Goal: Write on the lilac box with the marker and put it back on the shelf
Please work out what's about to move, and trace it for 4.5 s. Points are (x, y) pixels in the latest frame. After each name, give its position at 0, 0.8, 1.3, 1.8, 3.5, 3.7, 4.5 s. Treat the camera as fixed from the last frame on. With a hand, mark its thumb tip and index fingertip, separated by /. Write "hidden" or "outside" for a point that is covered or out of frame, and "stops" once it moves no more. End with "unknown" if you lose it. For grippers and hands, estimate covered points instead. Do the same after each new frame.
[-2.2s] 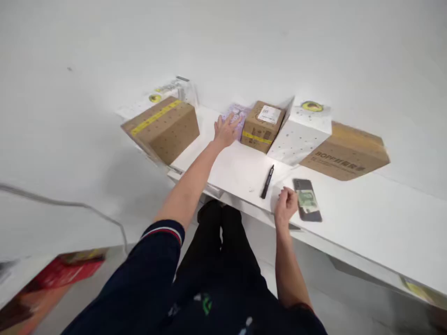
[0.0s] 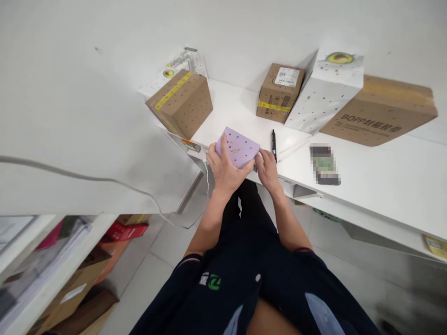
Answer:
lilac dotted box: (237, 150) (243, 146) (248, 138) (250, 140) (245, 149) (246, 147) hidden
black marker: (274, 146) (274, 146) (268, 151) (282, 148) (263, 134) (271, 132) (277, 134)
left hand: (251, 161)/(224, 135) (237, 160)/(225, 146) (242, 161)/(223, 139) (249, 162)/(229, 137) (243, 160)/(230, 152) (247, 160)/(230, 151) unknown
right hand: (257, 155)/(257, 148) (255, 162)/(255, 151) (268, 147)/(270, 140) (282, 154)/(282, 143) (248, 131)/(253, 129) (258, 126)/(262, 132) (259, 130)/(260, 128)

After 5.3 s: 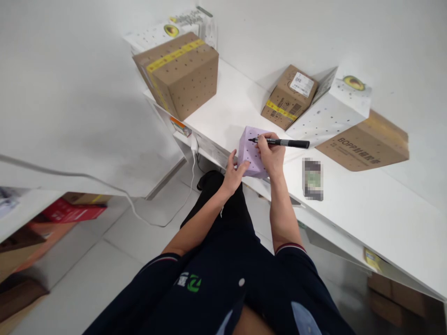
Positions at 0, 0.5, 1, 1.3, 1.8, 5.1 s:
black marker: (279, 142) (278, 141) (277, 142) (292, 145) (280, 159) hidden
smartphone with banknote in its case: (313, 179) (313, 179) (313, 179) (313, 179) (313, 179) (274, 179)
right hand: (259, 134)/(259, 141) (257, 135)/(257, 141) (258, 135)/(258, 141) (281, 131)/(276, 135) (284, 158)/(283, 147) (289, 179)/(268, 169)

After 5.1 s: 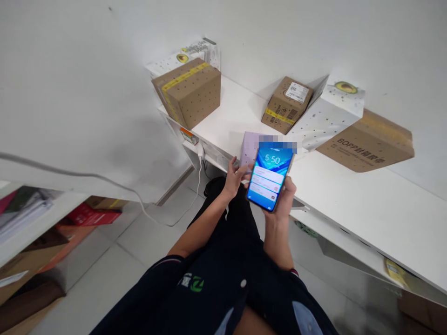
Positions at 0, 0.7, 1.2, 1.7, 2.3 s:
lilac dotted box: hidden (245, 133) (243, 93) (241, 86) (238, 76)
smartphone with banknote in its case: (270, 175) (304, 176) (306, 183) stops
right hand: (284, 174)/(265, 166) (295, 178)/(305, 174) (262, 165)/(266, 159) stops

